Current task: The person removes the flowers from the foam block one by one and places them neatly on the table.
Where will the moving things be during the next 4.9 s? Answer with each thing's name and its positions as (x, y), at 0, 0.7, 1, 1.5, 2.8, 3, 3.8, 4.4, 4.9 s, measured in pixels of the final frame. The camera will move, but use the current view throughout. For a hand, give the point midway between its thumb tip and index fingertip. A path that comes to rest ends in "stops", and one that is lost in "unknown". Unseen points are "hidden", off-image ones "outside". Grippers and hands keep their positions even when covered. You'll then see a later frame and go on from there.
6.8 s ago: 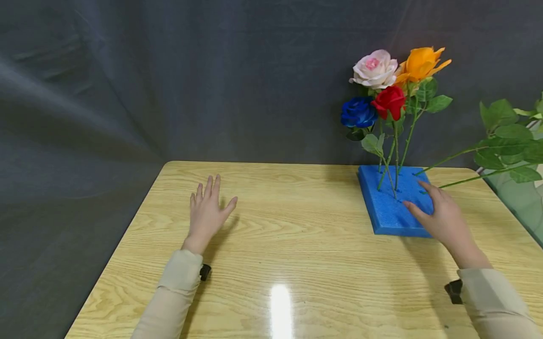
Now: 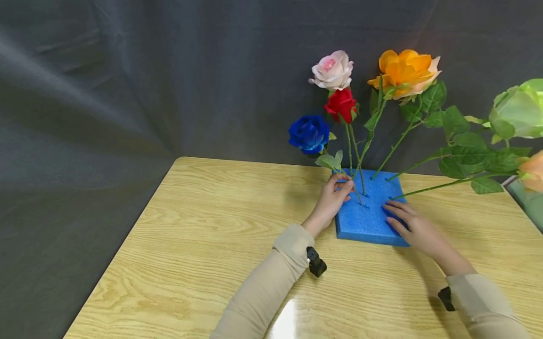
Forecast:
blue rose: (327, 161) (317, 164) (314, 164) (303, 156) (249, 162) (240, 164) (197, 171) (185, 178) (180, 183)
left hand: (359, 181) (351, 182) (351, 181) (344, 173) (259, 186) (249, 188) (200, 194) (185, 200) (179, 204)

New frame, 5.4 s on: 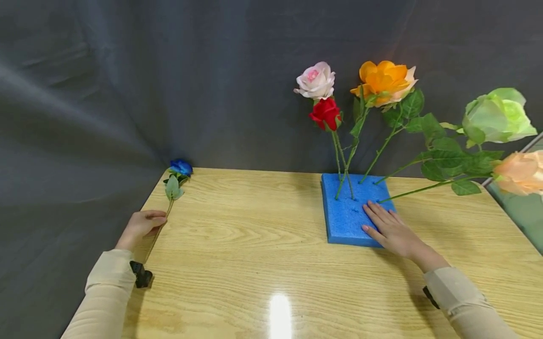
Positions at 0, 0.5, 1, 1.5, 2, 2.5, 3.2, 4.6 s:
red rose: (338, 143) (338, 143) (338, 143) (338, 143) (338, 143) (338, 144) (324, 152) (300, 138)
left hand: (171, 216) (176, 202) (243, 177) (307, 172) (340, 169) (349, 165) (343, 166) (322, 154)

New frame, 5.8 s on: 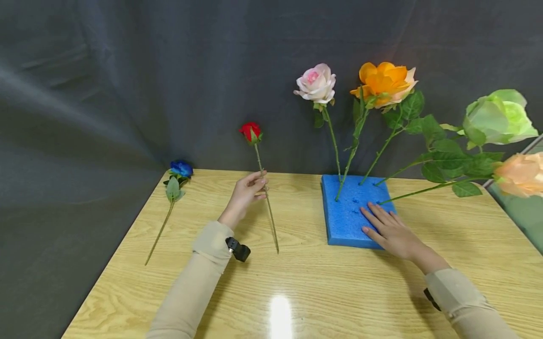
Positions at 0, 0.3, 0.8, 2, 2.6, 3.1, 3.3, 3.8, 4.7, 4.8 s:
red rose: (260, 167) (251, 170) (230, 178) (186, 197) (191, 201) stops
left hand: (272, 175) (261, 180) (236, 187) (191, 202) (193, 207) (193, 207) (192, 203) (214, 181) (319, 178) (327, 178)

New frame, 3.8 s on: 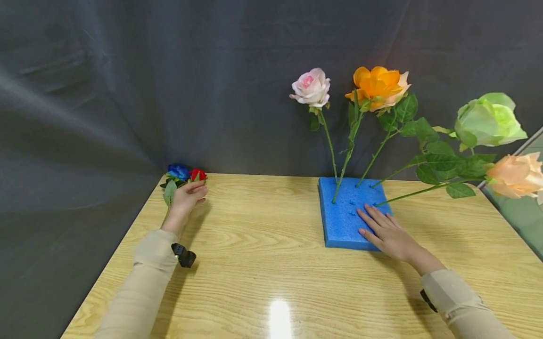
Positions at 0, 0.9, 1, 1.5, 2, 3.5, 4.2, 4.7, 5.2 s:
orange rose: (356, 130) (356, 130) (356, 130) (356, 130) (359, 131) (306, 143) (301, 142) (268, 130) (257, 138)
left hand: (211, 185) (316, 181) (323, 181) (341, 183) (347, 180) (329, 176) (325, 171) (300, 164) (282, 176)

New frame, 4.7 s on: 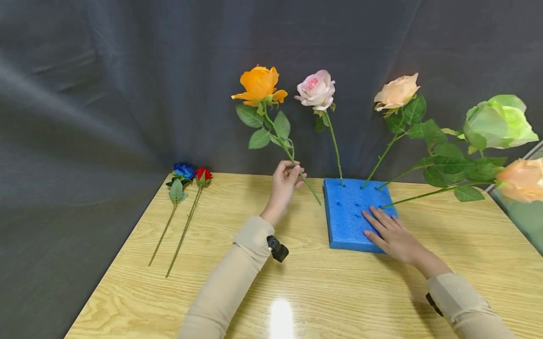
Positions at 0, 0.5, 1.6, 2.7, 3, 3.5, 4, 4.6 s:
orange rose: (274, 130) (263, 138) (246, 162) (222, 192) (218, 197) (212, 203) (206, 204) (205, 205)
left hand: (306, 165) (288, 176) (255, 192) (227, 211) (222, 215) (214, 220) (208, 221) (206, 222)

